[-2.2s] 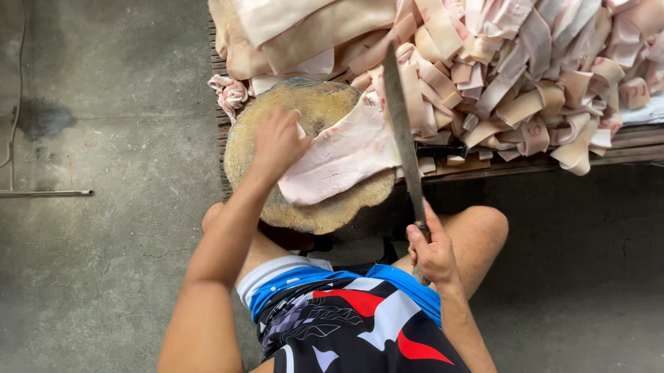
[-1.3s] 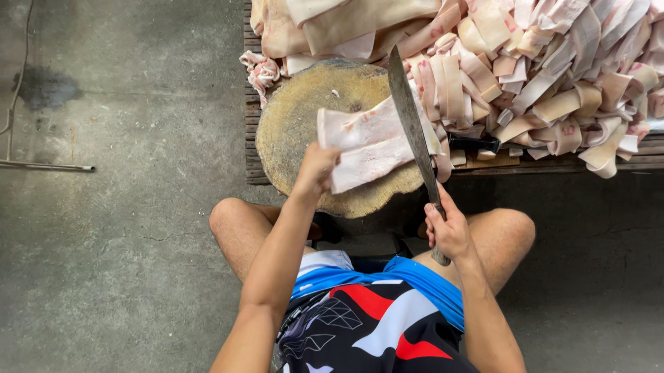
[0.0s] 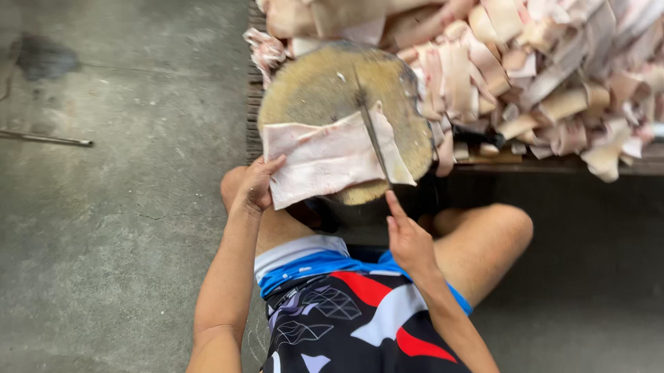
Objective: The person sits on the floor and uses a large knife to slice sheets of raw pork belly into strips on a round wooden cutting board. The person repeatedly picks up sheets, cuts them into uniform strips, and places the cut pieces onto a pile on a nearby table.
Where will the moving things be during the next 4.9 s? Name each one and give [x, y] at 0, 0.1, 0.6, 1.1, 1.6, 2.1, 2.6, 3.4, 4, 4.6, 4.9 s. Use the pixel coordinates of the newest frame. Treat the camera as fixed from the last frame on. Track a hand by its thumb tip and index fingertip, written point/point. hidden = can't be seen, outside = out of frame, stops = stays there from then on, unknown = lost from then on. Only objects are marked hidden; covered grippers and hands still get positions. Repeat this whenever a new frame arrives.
large machete knife: [378, 150] [383, 134] [366, 136] [406, 117] [386, 141] [393, 142] [391, 140] [499, 106] [358, 117] [532, 144] [359, 141]
short pork skin sheet: [330, 157] [317, 154] [332, 152] [335, 156] [301, 155] [347, 132] [339, 154] [332, 148] [330, 148] [331, 146] [312, 146]
left hand: [281, 155]/[287, 148] [279, 156]/[286, 148] [292, 145]/[301, 142] [285, 146]/[290, 140] [292, 140]/[301, 128] [327, 138]/[293, 120] [313, 162]/[305, 153] [296, 151]/[296, 142] [298, 147]/[299, 136] [299, 145]/[297, 136] [288, 141]/[288, 132]
right hand: [391, 209]/[393, 184] [400, 203]/[404, 176] [384, 206]/[387, 177] [394, 217]/[404, 189] [404, 198]/[408, 170] [407, 201]/[413, 172] [411, 217]/[416, 186] [408, 219]/[415, 195] [384, 209]/[389, 179] [424, 245]/[427, 227] [384, 206]/[386, 179]

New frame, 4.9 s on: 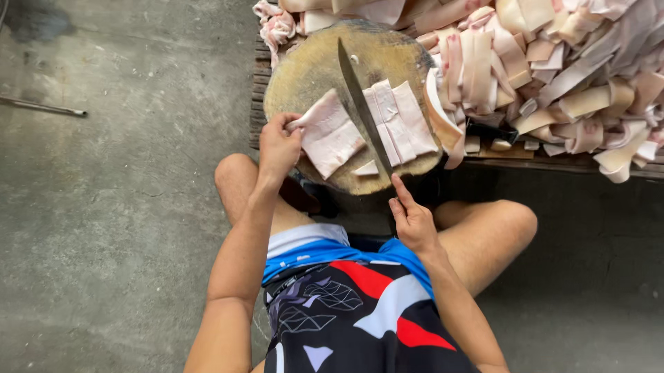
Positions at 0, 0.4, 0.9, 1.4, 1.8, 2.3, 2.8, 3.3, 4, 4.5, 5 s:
large machete knife: [373, 135] [401, 126] [388, 128] [407, 127] [403, 143] [381, 132] [362, 141] [423, 111] [370, 148] [525, 112] [524, 119]
short pork skin sheet: [327, 135] [320, 116] [320, 116] [320, 116] [320, 116] [346, 147] [350, 144] [344, 146] [362, 158] hidden hidden
bunch of cut pork strips: [399, 122] [428, 111] [416, 112] [416, 112] [416, 112] [416, 112] [416, 112] [416, 112] [416, 112] [459, 111] [442, 130]
left hand: [302, 128]/[302, 118] [340, 163]/[340, 145] [358, 178]/[355, 174] [377, 165]/[374, 159] [316, 117]/[291, 91] [324, 137]/[324, 120] [322, 134]/[319, 128] [299, 137]/[299, 127] [364, 146]/[355, 139] [424, 137]/[479, 121] [431, 157]/[460, 125]
right hand: [393, 202]/[397, 175] [407, 210]/[417, 181] [398, 237]/[409, 210] [405, 217]/[418, 188] [409, 228]/[421, 196] [395, 213]/[404, 180] [384, 211]/[386, 184] [415, 234]/[437, 204] [384, 206]/[388, 176] [496, 194]/[526, 162] [502, 190]/[528, 161]

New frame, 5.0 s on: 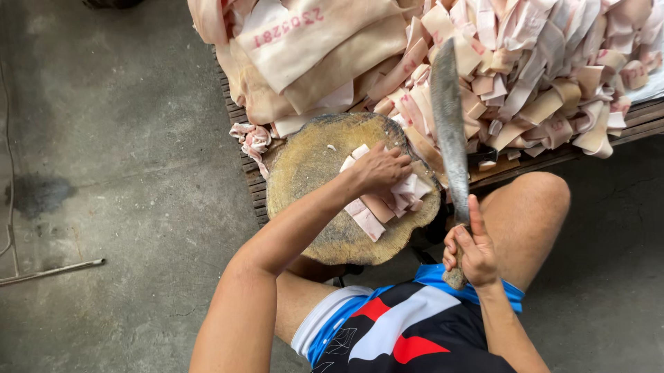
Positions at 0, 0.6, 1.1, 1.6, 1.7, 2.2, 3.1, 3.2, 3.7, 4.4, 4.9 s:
large machete knife: [454, 161] [417, 182] [485, 130] [628, 94] [605, 102] [509, 119] [449, 158] [456, 157] [494, 164] [505, 160] [446, 179]
long pork skin sheet with a hole: hidden hidden hidden hidden hidden hidden hidden hidden [382, 5] [437, 9] [357, 208]
pork skin sheet with red number stamp: [306, 36] [306, 36] [306, 36] [306, 36] [306, 36] [306, 36] [307, 11] [308, 47] [305, 84] stops
bunch of cut pork strips: [386, 192] [364, 201] [439, 96] hidden hidden hidden hidden hidden hidden hidden hidden
left hand: [390, 211]/[405, 172] [350, 206]/[378, 182] [418, 132]/[418, 93] [494, 123]/[486, 120] [426, 195]/[425, 190] [431, 140]/[427, 127] [274, 49]/[278, 56] [304, 84]/[304, 84] [384, 46]/[371, 6] [261, 25]/[247, 12] [253, 258]/[252, 235]
right hand: [459, 232]/[473, 197] [434, 244]/[441, 209] [484, 223]/[504, 186] [583, 151]/[631, 122] [561, 172]/[606, 142] [497, 230]/[525, 191] [465, 240]/[475, 201] [467, 239]/[479, 201] [489, 243]/[508, 205] [492, 257]/[520, 209] [453, 263]/[468, 224]

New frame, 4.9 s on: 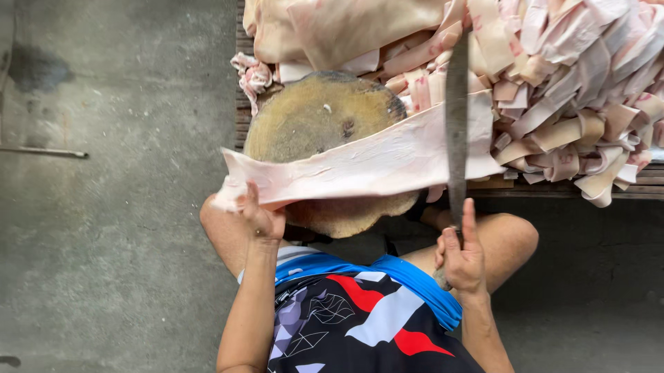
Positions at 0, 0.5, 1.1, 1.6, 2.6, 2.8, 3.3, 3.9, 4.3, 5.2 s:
large machete knife: [456, 150] [390, 155] [571, 205] [396, 150] [373, 157] [374, 154] [397, 135] [363, 146] [358, 146] [338, 166]
long pork skin sheet with a hole: [363, 161] [363, 153] [361, 152] [358, 149] [306, 175] [303, 180] [303, 172] [298, 176] [300, 181] [296, 183]
left hand: [254, 182]/[257, 163] [229, 226]/[242, 178] [242, 190]/[249, 185] [241, 192]/[245, 180] [247, 198]/[246, 179] [250, 202]/[251, 186] [246, 207]/[249, 193] [246, 209]/[250, 196] [247, 212]/[250, 197] [251, 211]/[255, 196]
right hand: [443, 232]/[467, 199] [392, 223]/[403, 194] [452, 259]/[490, 244] [405, 212]/[412, 183] [385, 224]/[387, 199] [391, 213]/[394, 186] [408, 236]/[418, 208] [384, 228]/[387, 201] [386, 238]/[391, 204] [358, 228]/[360, 200]

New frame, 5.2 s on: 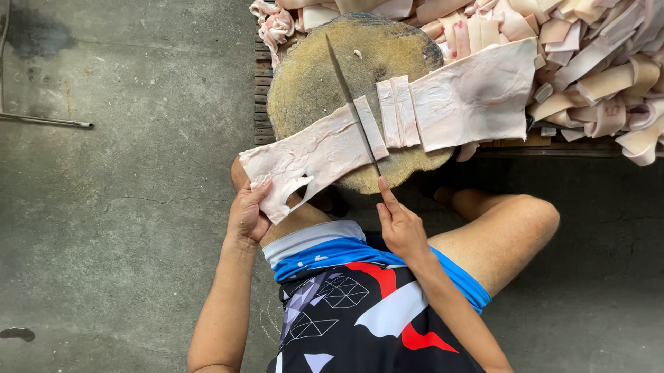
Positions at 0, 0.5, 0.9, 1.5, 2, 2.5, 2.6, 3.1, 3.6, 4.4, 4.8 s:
large machete knife: [364, 138] [423, 115] [402, 118] [415, 106] [389, 111] [442, 103] [543, 141] [412, 127] [371, 128] [404, 128] [507, 123]
long pork skin sheet with a hole: [314, 155] [319, 153] [337, 143] [331, 137] [328, 143] [329, 133] [328, 138] [329, 141] [345, 138] [342, 142] [341, 141]
loose cluster of pork strips: [397, 112] [397, 112] [410, 100] [396, 105] [396, 105] [396, 105] [396, 105] [420, 97] [404, 100] [412, 100] [407, 88]
left hand: [267, 182]/[270, 167] [270, 181]/[272, 165] [297, 170]/[297, 153] [293, 159]/[291, 139] [303, 155]/[301, 136] [288, 151]/[287, 141] [291, 153]/[286, 141] [301, 153]/[294, 131] [315, 150]/[311, 129] [312, 154]/[309, 134] [311, 154]/[306, 130]
right hand: [380, 206]/[385, 176] [407, 226]/[414, 204] [410, 186]/[417, 158] [411, 222]/[422, 198] [404, 203]/[412, 173] [425, 235]/[440, 202] [432, 252]/[454, 228] [415, 194]/[424, 165] [398, 208]/[401, 176] [418, 198]/[424, 172] [445, 239]/[460, 216]

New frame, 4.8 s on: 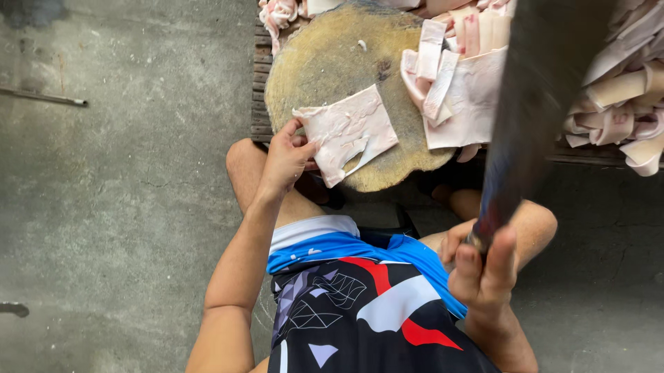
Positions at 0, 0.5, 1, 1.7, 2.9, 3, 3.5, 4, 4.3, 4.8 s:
large machete knife: [524, 124] [407, 135] [419, 139] [370, 126] [361, 132] [371, 115] [375, 140] [345, 138] [512, 114] [376, 127]
long pork skin sheet with a hole: [349, 132] [333, 132] [336, 130] [348, 133] [352, 136] [350, 135] [347, 141] [344, 139] [346, 142] [339, 136]
left hand: [318, 143]/[314, 119] [311, 134]/[311, 113] [319, 142]/[313, 128] [329, 150]/[328, 148] [334, 152]/[334, 157] [334, 152]/[336, 156] [332, 157]/[334, 159] [337, 165]/[338, 160] [336, 163]/[339, 161] [330, 141]/[334, 137]
right hand: [451, 237]/[468, 216] [416, 211]/[431, 181] [416, 207]/[438, 174] [385, 206]/[392, 172] [380, 206]/[384, 174] [395, 214]/[403, 178] [388, 206]/[394, 176] [367, 211]/[370, 179] [412, 255]/[429, 230] [389, 198]/[397, 165]

